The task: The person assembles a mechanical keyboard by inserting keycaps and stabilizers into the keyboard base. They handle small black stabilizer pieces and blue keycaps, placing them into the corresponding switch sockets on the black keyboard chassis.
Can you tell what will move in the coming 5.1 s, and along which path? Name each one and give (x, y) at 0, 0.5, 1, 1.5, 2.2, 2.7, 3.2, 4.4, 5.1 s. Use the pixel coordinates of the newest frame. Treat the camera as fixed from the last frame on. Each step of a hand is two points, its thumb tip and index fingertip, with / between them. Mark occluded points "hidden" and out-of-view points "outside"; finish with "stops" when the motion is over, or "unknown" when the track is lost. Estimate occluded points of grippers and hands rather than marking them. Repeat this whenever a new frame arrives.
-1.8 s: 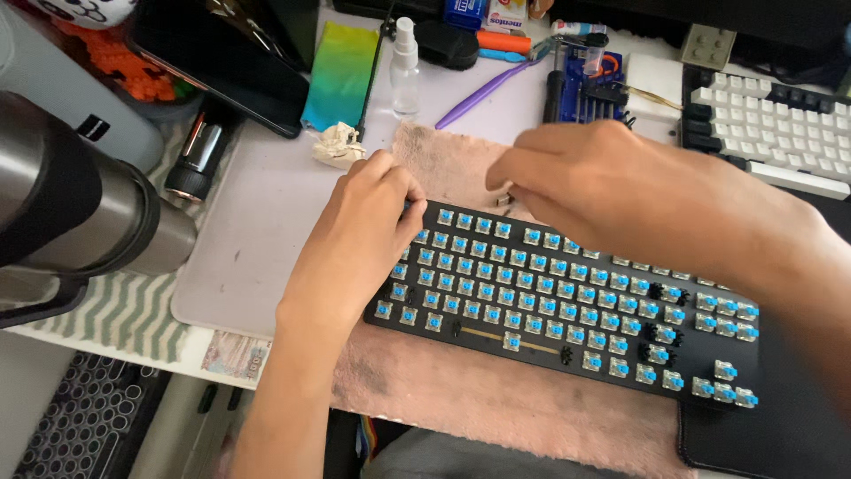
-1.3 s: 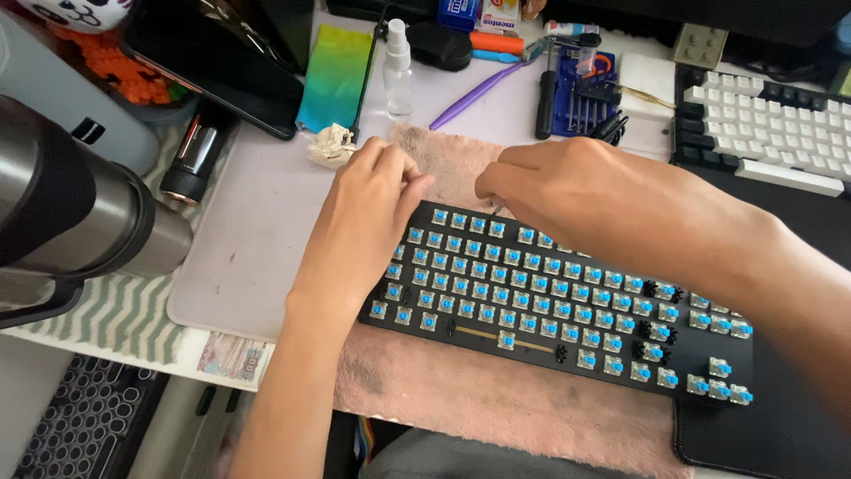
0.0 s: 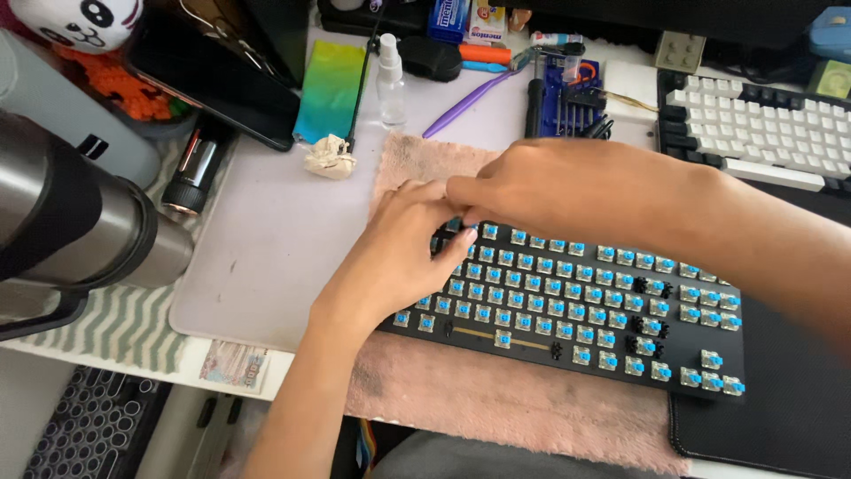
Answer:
left hand: (465, 231)/(474, 229) (467, 228)/(457, 238) (475, 231)/(481, 232) (477, 223)/(476, 236) (398, 184)/(400, 192) (400, 193)/(411, 190) (418, 194)/(415, 180) (491, 183)/(497, 177) (566, 239)/(559, 250)
right hand: (505, 208)/(494, 209) (533, 199)/(487, 220) (542, 208)/(531, 210) (574, 225)/(561, 233) (567, 228)/(559, 239) (566, 221)/(562, 220) (598, 222)/(547, 224) (548, 258)/(568, 227) (606, 229)/(589, 245)

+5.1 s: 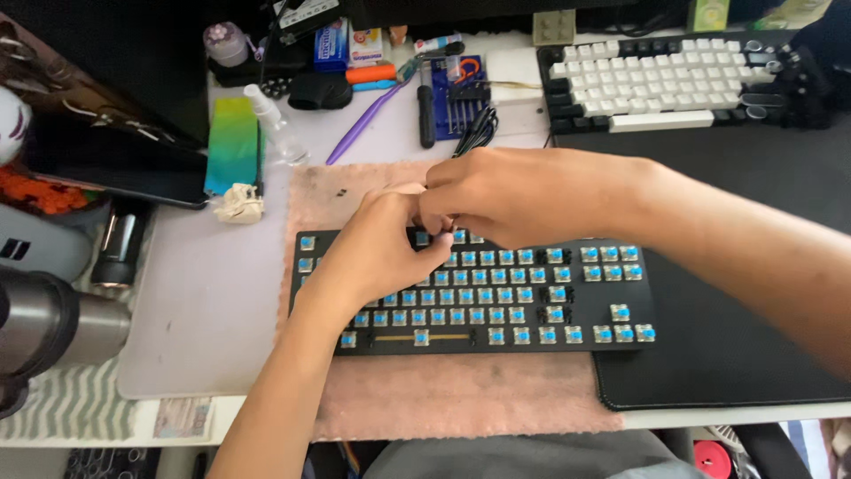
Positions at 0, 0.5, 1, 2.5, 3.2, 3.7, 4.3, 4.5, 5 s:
thin silver precision screwdriver: (447, 222) (529, 195) (522, 213) hidden hidden hidden (636, 183) (635, 182) (634, 198)
left hand: (442, 232)/(437, 244) (444, 231)/(444, 243) (384, 192)/(382, 199) (511, 229)/(507, 235) (511, 231)/(512, 240) (514, 224)/(500, 240) (337, 187)/(345, 181) (334, 189)/(342, 182) (352, 182)/(348, 182)
right hand: (466, 216)/(453, 234) (543, 190)/(531, 208) (522, 211)/(532, 222) (526, 218)/(535, 232) (554, 208)/(548, 230) (542, 208)/(538, 220) (636, 169)/(622, 166) (636, 166)/(624, 161) (639, 189)/(636, 196)

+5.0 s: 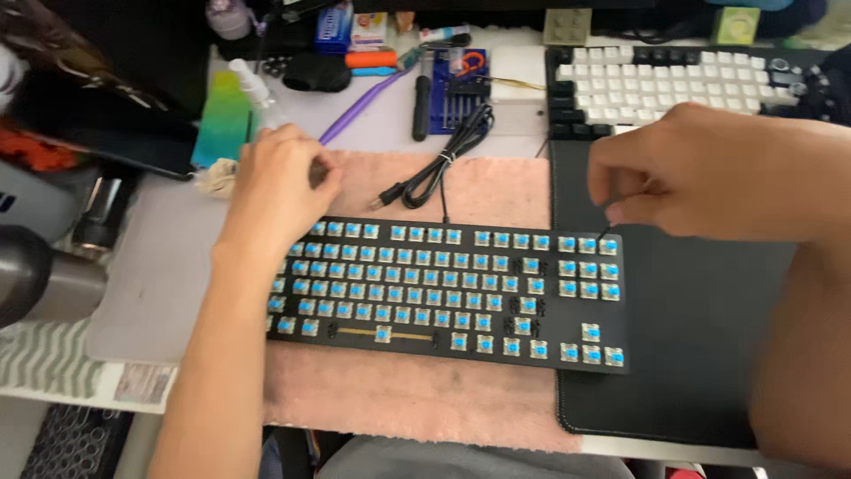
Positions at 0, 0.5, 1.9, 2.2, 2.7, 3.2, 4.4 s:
thin silver precision screwdriver: (614, 217) (611, 210) hidden hidden (621, 243) (629, 231) (730, 292)
left hand: (334, 170)/(331, 170) (329, 170)/(328, 176) (495, 293)/(499, 267) (590, 274)/(586, 246) (609, 258)/(609, 252) (606, 243)/(600, 258) (596, 251)/(599, 246)
right hand: (621, 208)/(617, 215) (636, 194)/(617, 214) (599, 243)/(622, 234) (608, 254)/(612, 239) (635, 247)/(636, 247) (650, 235)/(633, 239) (704, 289)/(707, 283)

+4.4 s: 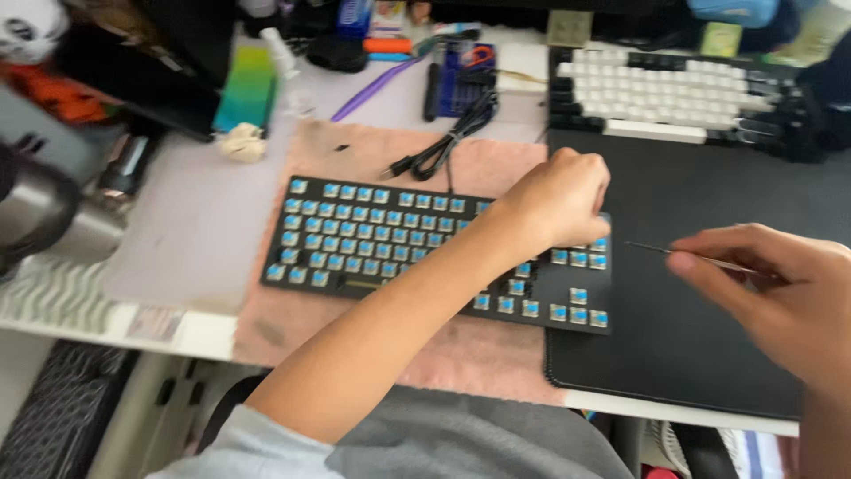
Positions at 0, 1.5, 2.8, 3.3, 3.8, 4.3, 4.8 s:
thin silver precision screwdriver: (698, 258) (320, 147) (256, 179) (257, 181) (253, 183) (262, 193) hidden
left hand: (584, 224)/(586, 220) (193, 168)/(219, 156) (270, 217)/(233, 227) (270, 220)/(258, 226) (270, 220)/(230, 229) (265, 217)/(225, 224) (277, 217)/(220, 223)
right hand: (676, 255)/(679, 251) (301, 164)/(317, 162) (243, 193)/(263, 183) (245, 193)/(274, 187) (242, 194)/(274, 187) (265, 197)/(291, 198) (293, 172)/(266, 210)

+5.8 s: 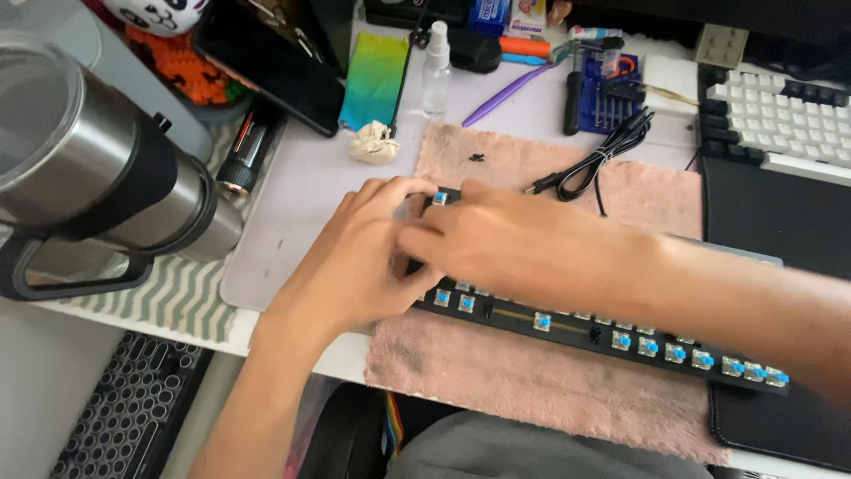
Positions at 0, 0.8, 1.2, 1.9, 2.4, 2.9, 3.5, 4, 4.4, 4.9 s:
thin silver precision screwdriver: hidden (711, 207) outside (790, 210) (741, 228) (600, 244) (601, 239) (594, 242) (589, 243) (581, 245)
left hand: (441, 260)/(430, 243) (450, 233)/(450, 238) (496, 142)/(504, 139) (461, 244)/(477, 226) (415, 273)/(452, 249) (413, 267)/(438, 235) (358, 244)/(378, 221) (421, 252)/(431, 234) (534, 272)/(528, 263) (550, 290)/(556, 258)
right hand: (483, 232)/(441, 244) (725, 202)/(712, 181) outside/(837, 149) (841, 193)/(830, 193) (799, 187)/(760, 222) (598, 245)/(603, 239) (575, 249)/(586, 245) (574, 257)/(574, 242) (604, 258)/(528, 239) (589, 247)/(573, 208)

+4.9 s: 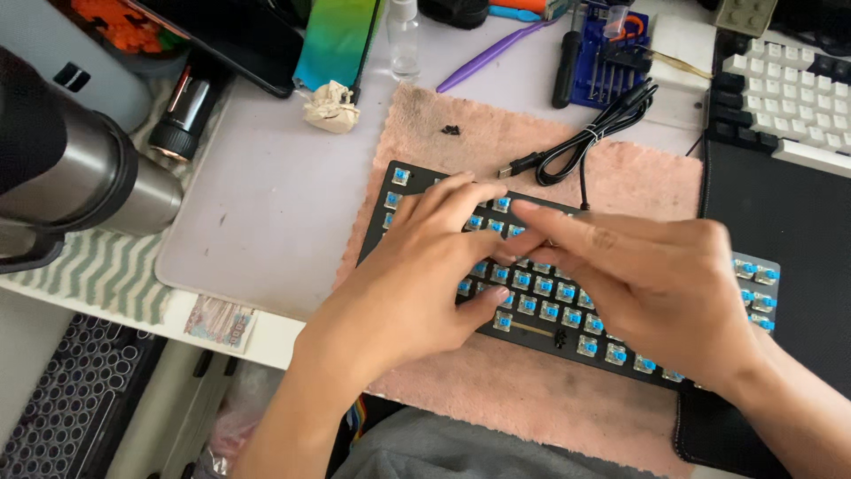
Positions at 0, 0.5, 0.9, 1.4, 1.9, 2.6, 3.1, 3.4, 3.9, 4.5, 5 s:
thin silver precision screwdriver: (532, 253) (536, 262) (557, 269) (574, 271) (730, 209) (812, 281) (708, 288) (695, 288) (694, 280) (679, 300) (685, 301)
left hand: (501, 296)/(513, 258) (517, 289)/(505, 287) (525, 285)/(513, 266) (526, 276)/(522, 269) (472, 145)/(466, 142) (537, 241)/(548, 216) (574, 394)/(556, 386) (563, 387)/(553, 386) (581, 415)/(540, 394) (629, 326)/(637, 285) (632, 330)/(630, 297)
right hand: (542, 254)/(524, 208) (555, 268)/(536, 237) (574, 273)/(562, 253) (609, 257)/(600, 260) (759, 205)/(785, 192) outside (672, 289)/(701, 287) (658, 287)/(691, 287) (659, 282)/(680, 280) (650, 297)/(664, 295) (683, 307)/(681, 290)

